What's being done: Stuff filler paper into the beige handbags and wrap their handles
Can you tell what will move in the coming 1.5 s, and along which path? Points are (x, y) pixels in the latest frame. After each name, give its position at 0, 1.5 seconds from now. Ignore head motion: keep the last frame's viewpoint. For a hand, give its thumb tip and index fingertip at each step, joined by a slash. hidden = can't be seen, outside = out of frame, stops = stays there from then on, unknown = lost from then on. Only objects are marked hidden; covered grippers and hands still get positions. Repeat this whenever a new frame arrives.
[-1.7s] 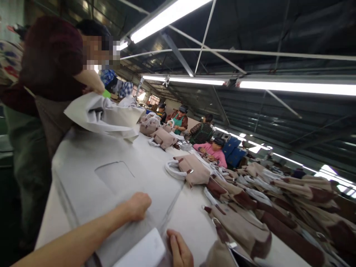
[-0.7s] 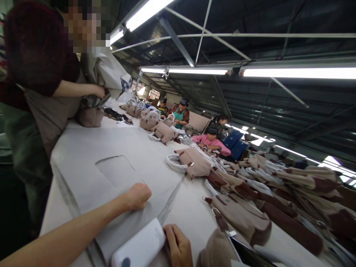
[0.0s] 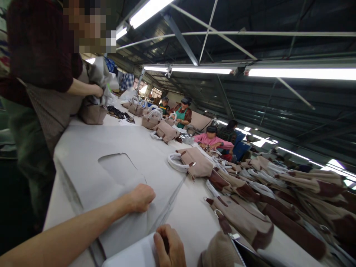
left hand: (146, 204)/(147, 206) (142, 187)/(147, 189)
right hand: (157, 233)/(156, 240) (165, 227)/(161, 216)

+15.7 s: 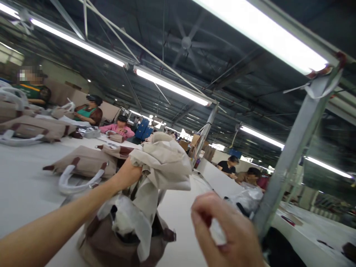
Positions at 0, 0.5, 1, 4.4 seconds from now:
beige handbag with brown trim: (125, 239) (109, 235) (110, 245) (73, 260)
gray filler paper sheet: (159, 171) (138, 212) (122, 224) hidden
right hand: (185, 216)/(180, 218) (145, 239)/(142, 227) (144, 241)/(143, 241) unknown

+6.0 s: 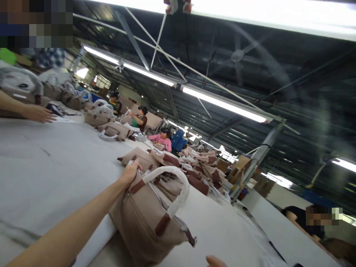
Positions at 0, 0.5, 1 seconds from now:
beige handbag with brown trim: (151, 219) (179, 209) (191, 232)
left hand: (137, 158)/(140, 168) (154, 165)/(157, 172) (190, 194)/(199, 181)

